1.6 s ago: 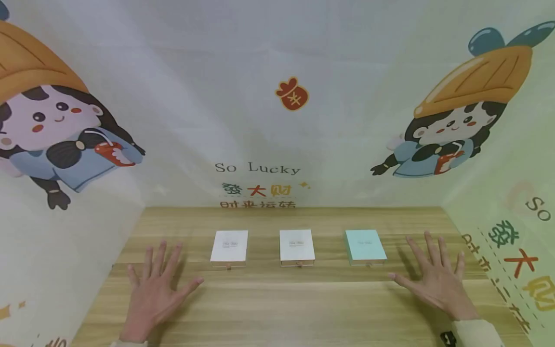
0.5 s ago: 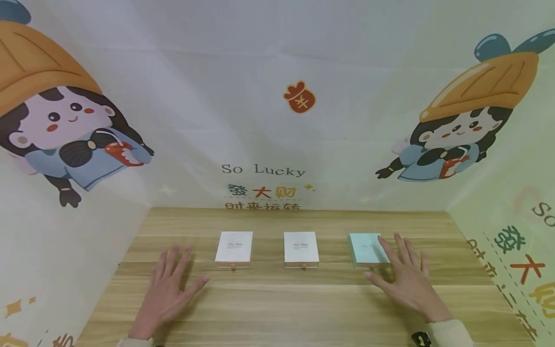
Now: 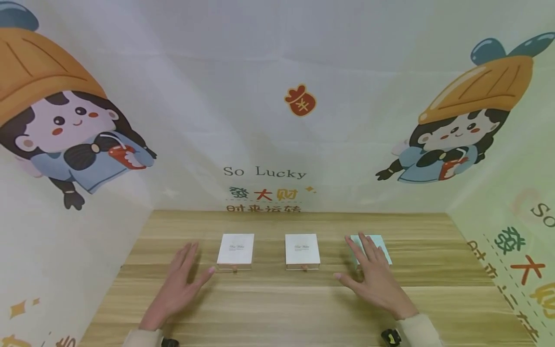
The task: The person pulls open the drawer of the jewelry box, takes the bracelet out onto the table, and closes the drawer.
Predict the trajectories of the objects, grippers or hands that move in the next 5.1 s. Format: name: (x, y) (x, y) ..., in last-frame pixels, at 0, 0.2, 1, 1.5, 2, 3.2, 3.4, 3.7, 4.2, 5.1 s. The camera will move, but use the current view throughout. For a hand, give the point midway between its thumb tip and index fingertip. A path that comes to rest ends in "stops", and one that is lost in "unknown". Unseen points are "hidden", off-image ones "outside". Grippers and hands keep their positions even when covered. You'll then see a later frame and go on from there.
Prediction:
white jewelry box with drawer: (236, 250) (236, 250) (236, 250) (236, 250) (236, 250) (236, 251) (235, 251) (234, 253) (231, 259) (225, 276)
left hand: (203, 247) (204, 243) (211, 227) (219, 225) (223, 227) (224, 229) (224, 230) (220, 234) (213, 244) (207, 270)
right hand: (330, 249) (321, 248) (283, 251) (262, 253) (248, 256) (245, 258) stops

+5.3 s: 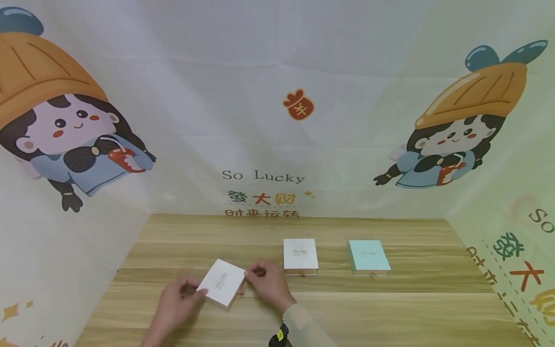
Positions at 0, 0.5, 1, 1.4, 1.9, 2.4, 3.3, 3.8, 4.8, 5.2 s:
left hand: (203, 279) (203, 291) (205, 292) (214, 273) (235, 277) (236, 284) stops
right hand: (242, 266) (240, 268) (240, 268) (244, 266) (247, 278) (240, 285) (242, 286) (246, 287) (255, 288) (259, 288)

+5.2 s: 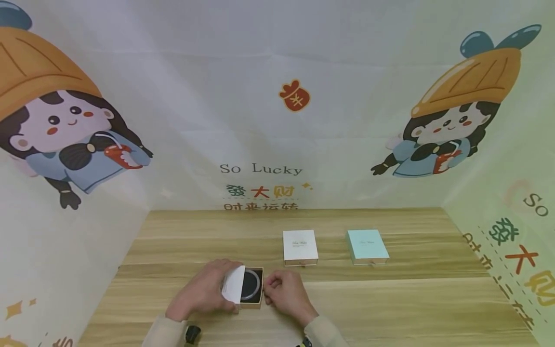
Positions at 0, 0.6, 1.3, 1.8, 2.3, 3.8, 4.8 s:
right hand: (260, 280) (265, 280) (269, 280) (271, 280) (272, 279) (241, 282) (245, 279)

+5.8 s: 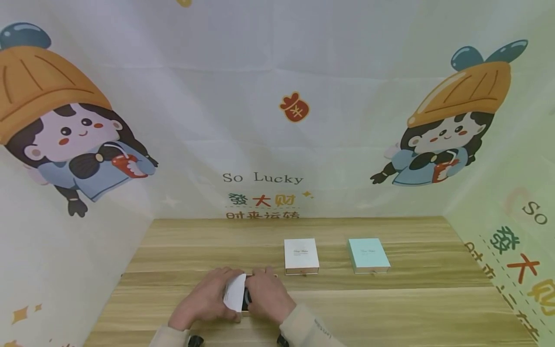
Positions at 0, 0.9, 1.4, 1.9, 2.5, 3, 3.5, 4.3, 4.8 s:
translucent bangle bracelet: (258, 293) (264, 286) (262, 300) (256, 335) hidden hidden hidden hidden hidden
right hand: (247, 289) (250, 280) (247, 293) (239, 325) (240, 346) outside (239, 343) (250, 291) (272, 274)

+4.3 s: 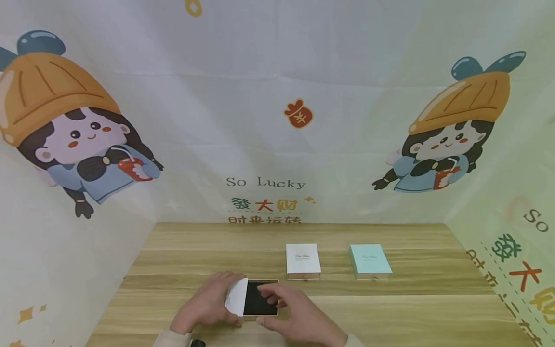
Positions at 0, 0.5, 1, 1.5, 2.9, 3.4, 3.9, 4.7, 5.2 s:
left hand: (240, 291) (240, 290) (240, 290) (240, 290) (240, 290) (241, 290) (241, 290) (240, 291) (234, 275)
right hand: (252, 294) (274, 278) (274, 289) (274, 290) (266, 291) (260, 292) (251, 292) (244, 292) (245, 281)

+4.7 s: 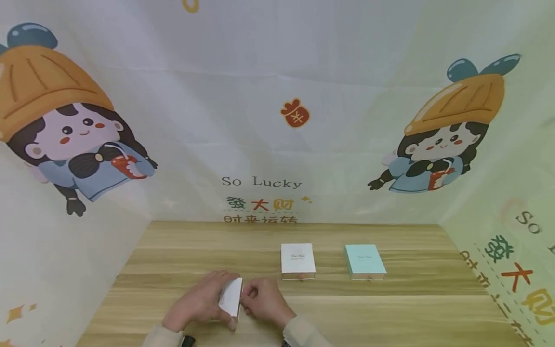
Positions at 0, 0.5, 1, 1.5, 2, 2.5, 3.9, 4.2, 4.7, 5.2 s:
left hand: (235, 291) (228, 274) (207, 279) (208, 291) (208, 289) (208, 284) (209, 270) (209, 270) (222, 259) (249, 243)
right hand: (238, 292) (240, 281) (234, 276) (233, 278) (234, 281) (240, 285) (235, 300) (236, 297) (256, 279) (285, 259)

